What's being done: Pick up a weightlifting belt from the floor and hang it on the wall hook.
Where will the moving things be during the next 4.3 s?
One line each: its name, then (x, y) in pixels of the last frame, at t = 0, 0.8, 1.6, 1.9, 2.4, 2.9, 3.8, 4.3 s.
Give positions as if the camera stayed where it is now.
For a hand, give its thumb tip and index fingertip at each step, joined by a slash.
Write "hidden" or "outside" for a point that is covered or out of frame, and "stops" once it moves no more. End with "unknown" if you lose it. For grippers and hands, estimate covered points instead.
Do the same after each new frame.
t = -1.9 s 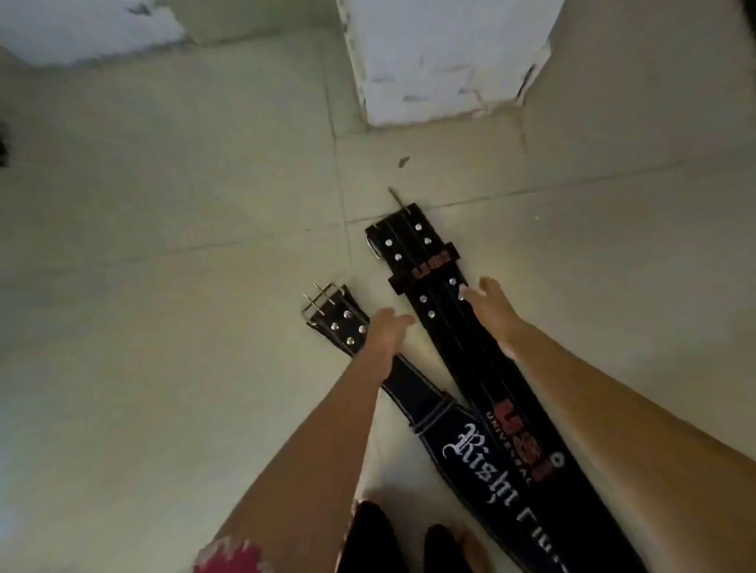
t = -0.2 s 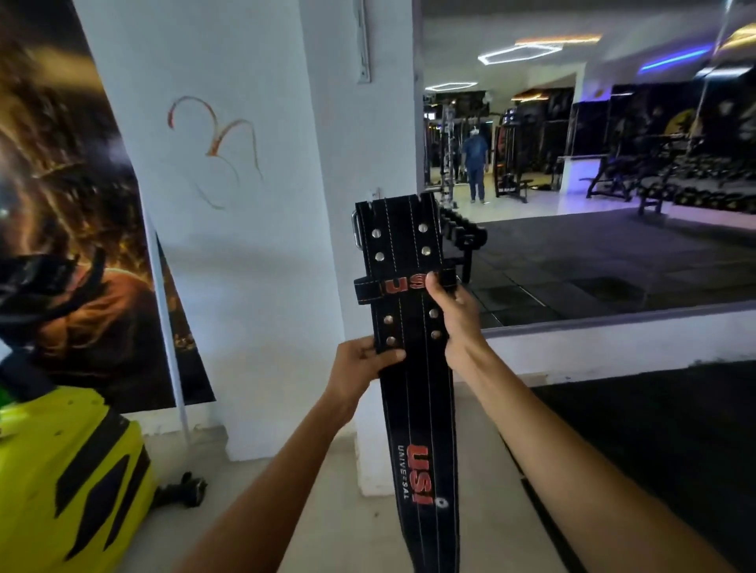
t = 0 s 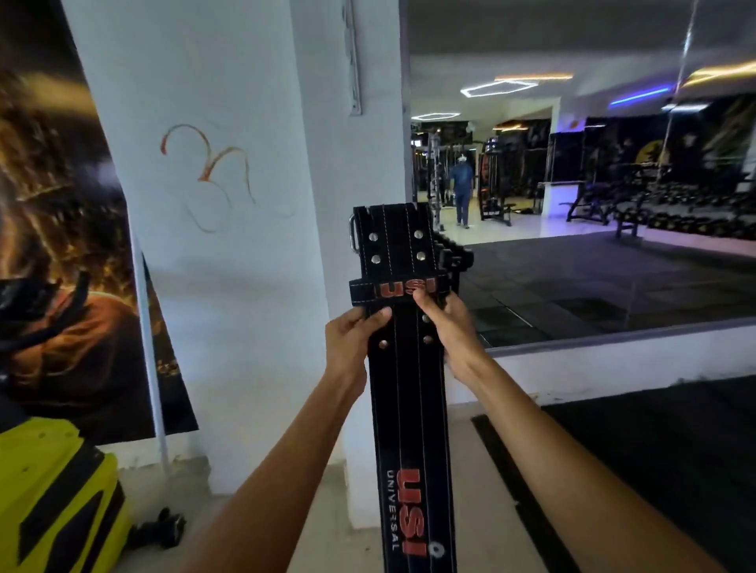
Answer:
black USI weightlifting belt with red logo: (409, 396) (407, 361) (416, 412) (419, 404) (411, 377) (401, 434) (397, 456) (400, 445)
left hand: (388, 312)/(392, 307) (391, 280)/(396, 276) (399, 378)/(395, 357) (401, 299)/(402, 292) (391, 286)/(390, 281) (397, 345)/(395, 320) (363, 293)/(377, 305) (374, 288)/(381, 303)
right hand: (411, 291)/(411, 286) (424, 295)/(418, 288) (421, 306)/(423, 296) (422, 304)/(421, 290) (423, 363)/(420, 350) (421, 270)/(410, 275) (422, 283)/(399, 301) (421, 272)/(400, 293)

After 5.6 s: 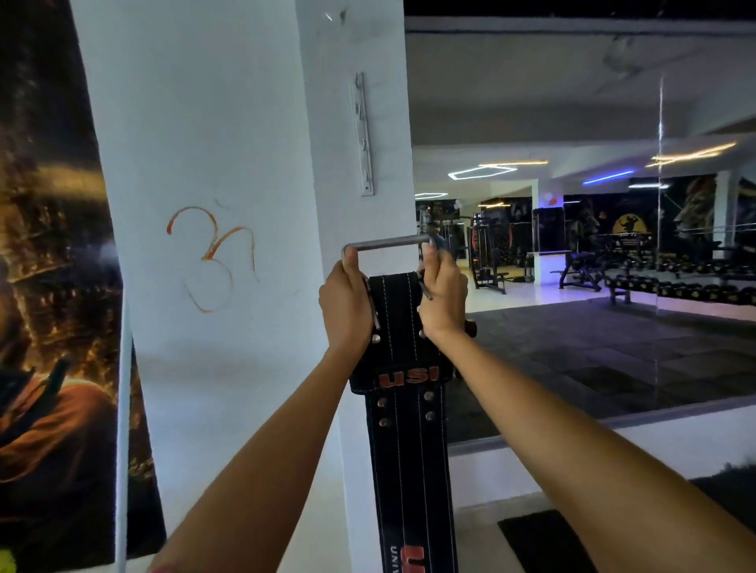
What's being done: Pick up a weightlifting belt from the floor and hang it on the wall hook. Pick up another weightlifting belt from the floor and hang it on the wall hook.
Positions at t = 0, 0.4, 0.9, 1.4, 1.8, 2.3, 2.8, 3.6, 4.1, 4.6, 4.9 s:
black USI weightlifting belt with red logo: (408, 431) (388, 272) (373, 232) (370, 243) (370, 235) (376, 236) (375, 262) (377, 293) (383, 269) stops
left hand: (346, 247)/(365, 283) (349, 159)/(360, 189) (343, 136)/(346, 150) (345, 162)/(353, 168) (355, 164)/(351, 170) (361, 159)/(356, 166) (356, 221)/(360, 220) (368, 320)/(372, 317) (364, 399)/(353, 389) outside outside
right hand: (426, 245)/(418, 273) (401, 157)/(400, 186) (389, 136)/(386, 151) (382, 154)/(376, 167) (373, 161)/(374, 161) (376, 151)/(380, 161) (385, 222)/(381, 220) (387, 309)/(387, 302) (403, 389)/(408, 388) (359, 566)/outside outside

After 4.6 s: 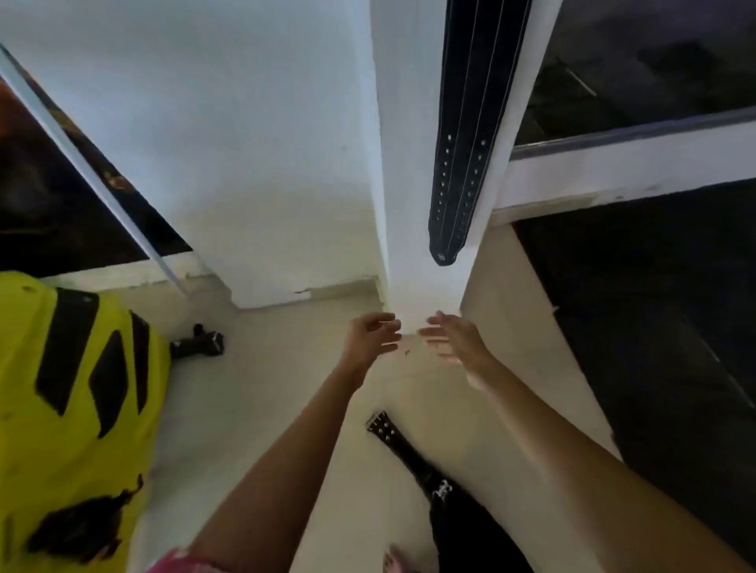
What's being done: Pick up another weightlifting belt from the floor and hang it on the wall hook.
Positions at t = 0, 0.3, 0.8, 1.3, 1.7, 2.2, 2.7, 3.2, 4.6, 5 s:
black Rishi Fitness weightlifting belt: (425, 473) (425, 473) (419, 478) (442, 488) outside hidden hidden hidden hidden hidden
left hand: (395, 327)/(398, 321) (383, 416)/(386, 415) (386, 440)/(389, 443) (417, 437)/(420, 438) (557, 412)/(556, 411) outside unknown
right hand: (436, 312)/(425, 324) (421, 415)/(415, 416) (400, 433)/(400, 433) (427, 431)/(429, 439) (591, 413)/(566, 402) outside unknown

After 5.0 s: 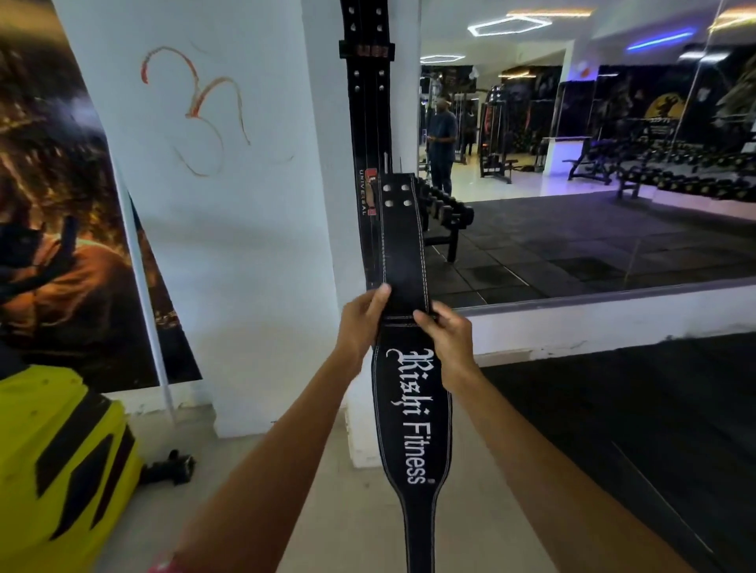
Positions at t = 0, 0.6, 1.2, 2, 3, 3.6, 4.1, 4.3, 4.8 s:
black Rishi Fitness weightlifting belt: (410, 378) (401, 377) (412, 381) (407, 394) (403, 394) (393, 391) (407, 395) (410, 398) (369, 321)
left hand: (391, 287)/(401, 299) (389, 321)/(395, 314) (397, 286)/(399, 276) (395, 349)/(399, 340) (390, 295)/(396, 290) (377, 239)/(400, 256) (375, 230)/(396, 262) (372, 230)/(399, 255) (332, 138)/(363, 174)
right hand: (412, 315)/(411, 306) (413, 298)/(410, 285) (429, 357)/(427, 347) (408, 288)/(406, 277) (414, 291)/(399, 300) (409, 231)/(393, 241) (408, 237)/(391, 256) (403, 225)/(394, 249) (385, 144)/(364, 167)

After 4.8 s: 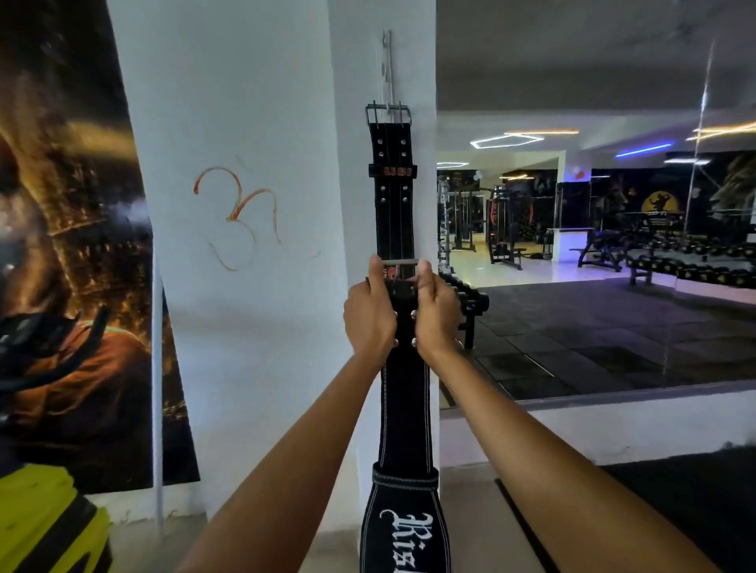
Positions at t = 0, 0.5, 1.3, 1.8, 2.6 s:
black Rishi Fitness weightlifting belt: (405, 449) (371, 265) (405, 154) (400, 164) (399, 174)
left hand: (370, 257)/(397, 287) (354, 151)/(366, 178) (373, 79)/(372, 74) (385, 79)/(373, 92) (383, 86)/(373, 101)
right hand: (421, 262)/(399, 282) (389, 150)/(383, 183) (403, 57)/(410, 70) (391, 85)/(393, 100) (390, 94)/(397, 102)

